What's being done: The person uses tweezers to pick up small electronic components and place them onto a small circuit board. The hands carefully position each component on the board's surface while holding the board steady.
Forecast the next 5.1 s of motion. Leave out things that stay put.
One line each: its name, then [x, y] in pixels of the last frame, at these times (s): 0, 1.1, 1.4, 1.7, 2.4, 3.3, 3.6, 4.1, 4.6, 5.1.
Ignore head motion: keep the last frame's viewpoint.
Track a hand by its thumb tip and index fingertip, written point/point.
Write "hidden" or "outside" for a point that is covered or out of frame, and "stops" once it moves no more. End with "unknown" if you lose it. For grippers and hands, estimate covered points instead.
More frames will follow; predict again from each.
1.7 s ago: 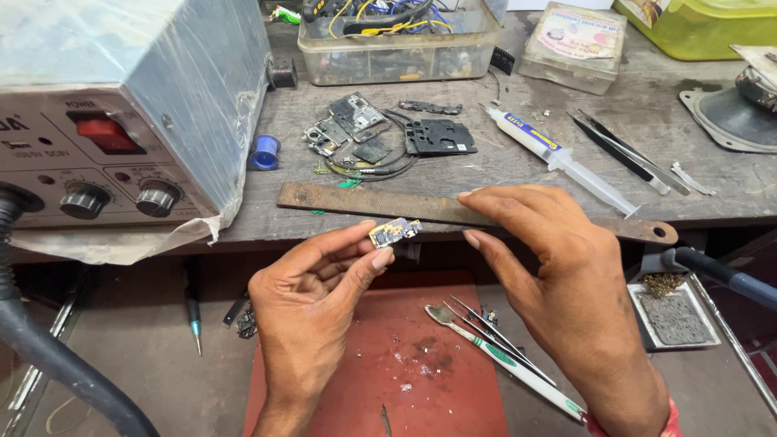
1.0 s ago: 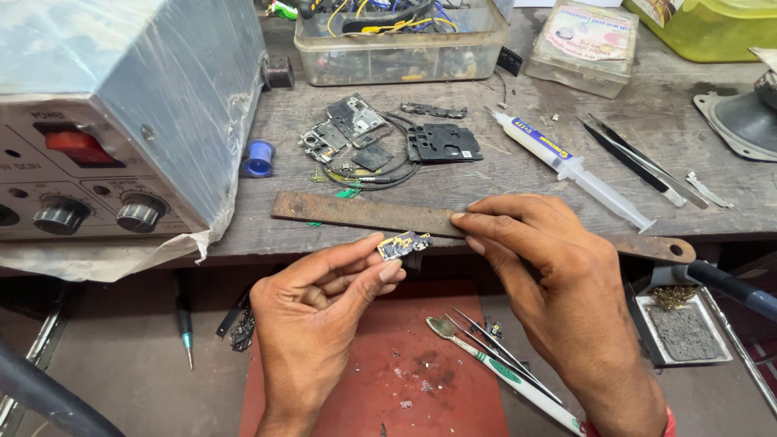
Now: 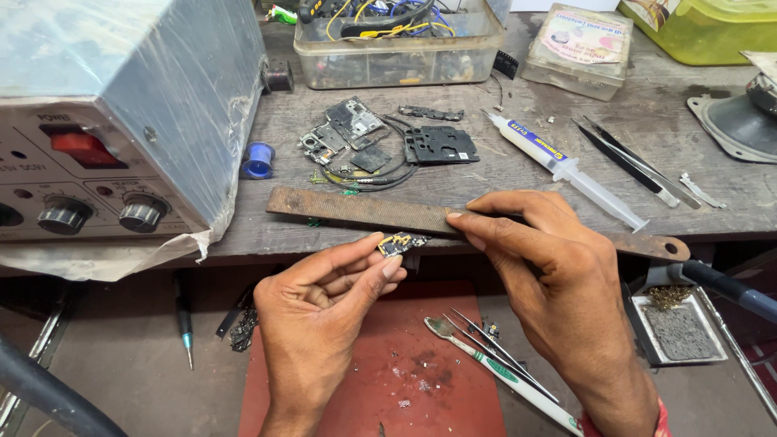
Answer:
left hand: [388, 267]/[378, 233] [382, 264]/[376, 236] [385, 262]/[379, 234] [391, 268]/[380, 233] [392, 285]/[386, 247] [430, 327]/[436, 314] [431, 333]/[437, 323] [436, 353]/[437, 337] [440, 360]/[447, 332] [427, 360]/[442, 336]
right hand: [477, 240]/[459, 214] [473, 248]/[456, 220] [472, 250]/[457, 223] [465, 258]/[456, 223] [469, 286]/[453, 256] [449, 329]/[440, 303] [453, 334]/[445, 313] [476, 350]/[470, 329] [495, 367]/[488, 328] [504, 364]/[488, 332]

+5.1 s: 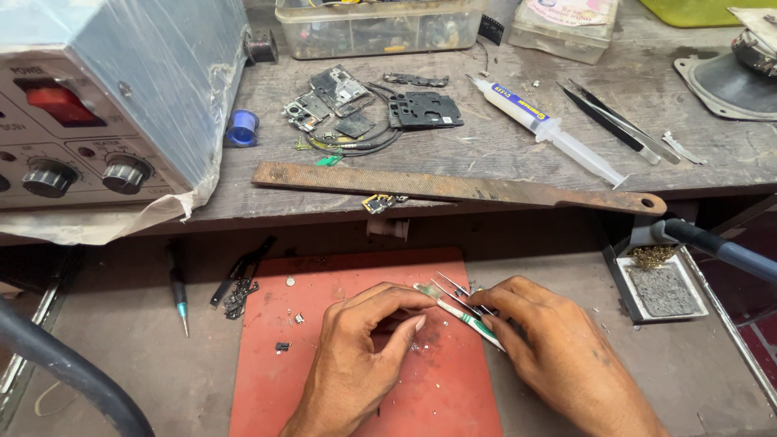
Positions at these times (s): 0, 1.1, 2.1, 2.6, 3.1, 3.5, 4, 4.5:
steel tweezers: [486, 313] [483, 332] [481, 311] [476, 302] [472, 297] [470, 296] [472, 293] [477, 291]
left hand: [415, 322]/[429, 299] [430, 330]/[428, 303] [402, 298]/[413, 296] [402, 295]/[415, 293] [409, 304]/[416, 294] [409, 304]/[415, 297] [411, 311]/[414, 303] [392, 288]/[398, 315]
right hand: [491, 324]/[475, 295] [482, 348]/[465, 310] [477, 331]/[474, 306] [476, 317]/[478, 294] [473, 312]/[474, 286] [472, 309]/[473, 283] stops

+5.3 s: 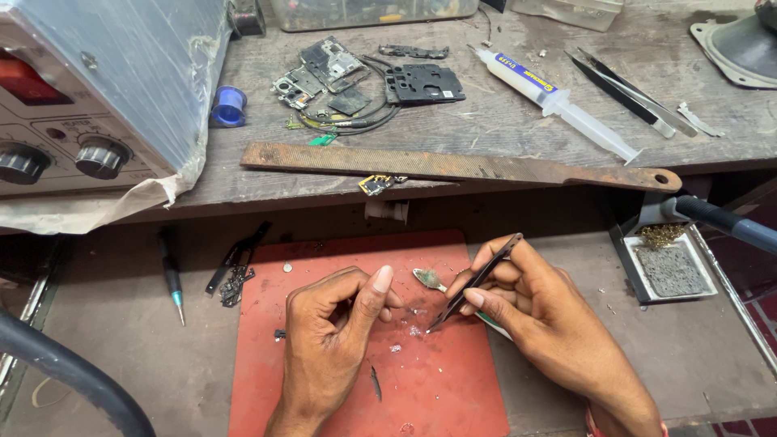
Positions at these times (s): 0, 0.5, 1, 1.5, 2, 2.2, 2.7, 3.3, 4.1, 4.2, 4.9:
left hand: [385, 276]/[394, 305] [385, 276]/[392, 305] [386, 276]/[393, 305] [386, 276]/[394, 304] [398, 290]/[387, 315] [395, 305]/[398, 324] [396, 316]/[393, 334] [397, 324]/[413, 328] [395, 323]/[413, 327] [389, 319]/[410, 324] [379, 311]/[403, 326]
right hand: [474, 294]/[473, 267] [472, 296]/[475, 272] [471, 301]/[475, 279] [479, 305]/[483, 281] [478, 304]/[485, 282] [478, 307]/[482, 282] stops

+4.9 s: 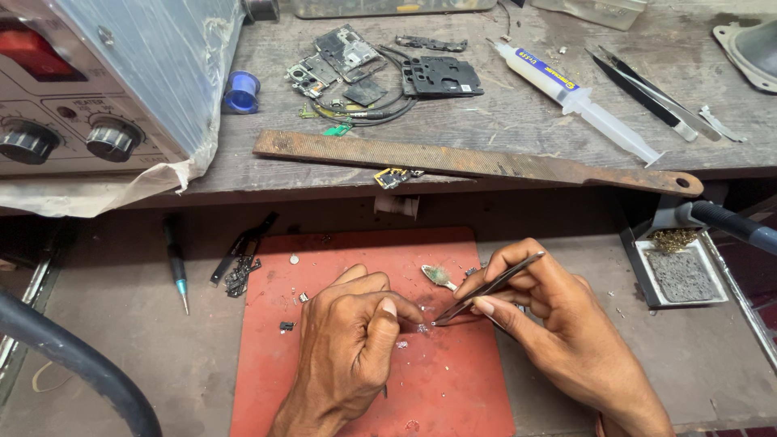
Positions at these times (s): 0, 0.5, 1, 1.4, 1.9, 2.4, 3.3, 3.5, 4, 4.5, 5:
steel tweezers: [489, 286] [489, 290] [489, 295] [488, 298] [487, 300] [489, 300] [493, 298] [497, 295] [523, 270] [522, 210] [522, 174]
tiny silver electronic component: [433, 323] [433, 323] [433, 323] [433, 323] [433, 323] [433, 323] [434, 321] [436, 321] [440, 305] [430, 263] [424, 236]
left hand: [390, 307]/[413, 323] [389, 306]/[412, 324] [388, 310]/[409, 325] [389, 310]/[408, 326] [388, 310]/[409, 327] [387, 300]/[408, 325] [388, 299]/[407, 320] [388, 292]/[405, 309] [394, 284]/[393, 263] [389, 251]/[379, 233] [388, 222]/[374, 197]
right hand: [483, 304]/[491, 281] [482, 306]/[487, 283] [482, 312]/[486, 290] [481, 318]/[483, 293] [480, 318]/[481, 296] [480, 318]/[482, 295] [487, 313]/[491, 292] [489, 313]/[498, 291] [512, 292]/[518, 264] [518, 237]/[516, 201] [511, 202]/[519, 162]

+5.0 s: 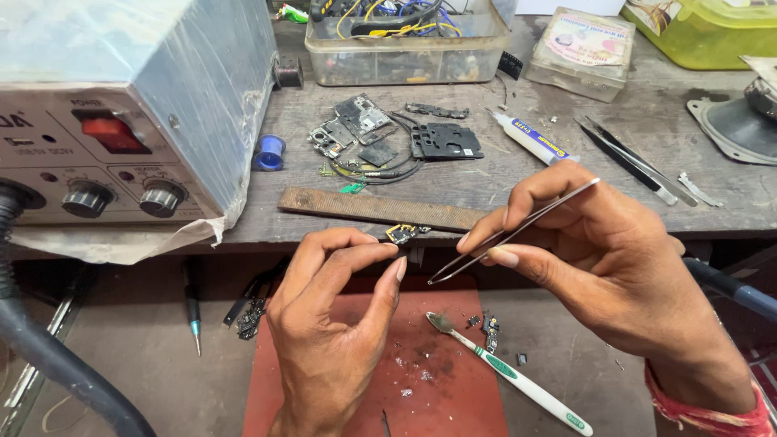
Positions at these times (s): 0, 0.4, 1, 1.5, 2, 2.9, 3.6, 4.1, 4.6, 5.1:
steel tweezers: [515, 231] [527, 193] [501, 166] [493, 164] stops
tiny silver electronic component: [430, 283] [433, 252] [420, 222] [417, 219] [415, 219] [416, 219] [414, 220] hidden hidden hidden
left hand: [398, 268]/[386, 246] [394, 253]/[382, 232] [389, 249]/[384, 227] [395, 252]/[387, 232] stops
right hand: [506, 254]/[512, 220] [518, 218]/[528, 181] [495, 187]/[502, 155] [488, 187]/[491, 155] stops

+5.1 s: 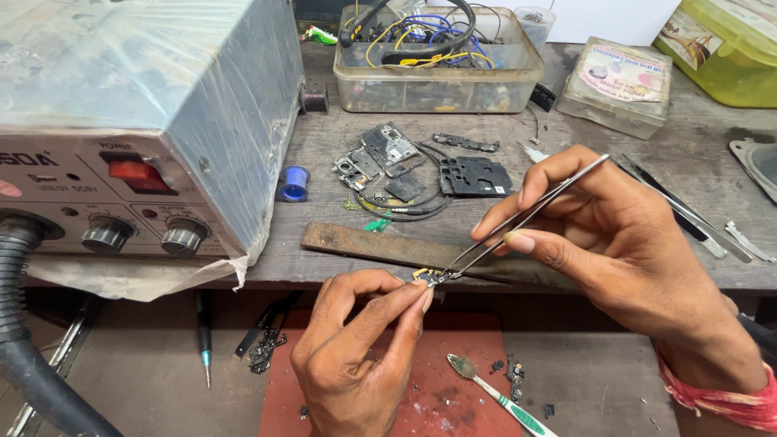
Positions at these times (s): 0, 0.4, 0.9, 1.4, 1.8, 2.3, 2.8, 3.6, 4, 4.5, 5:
steel tweezers: [527, 215] [541, 205] [541, 192] [542, 202] [546, 209] [532, 213] [530, 210] [528, 206] stops
right hand: [522, 237]/[528, 204] [539, 227]/[547, 183] [528, 229]/[510, 180] [509, 257]/[494, 228] [510, 258]/[502, 231] [497, 259]/[494, 231] [498, 259]/[491, 229] [497, 256]/[492, 224] stops

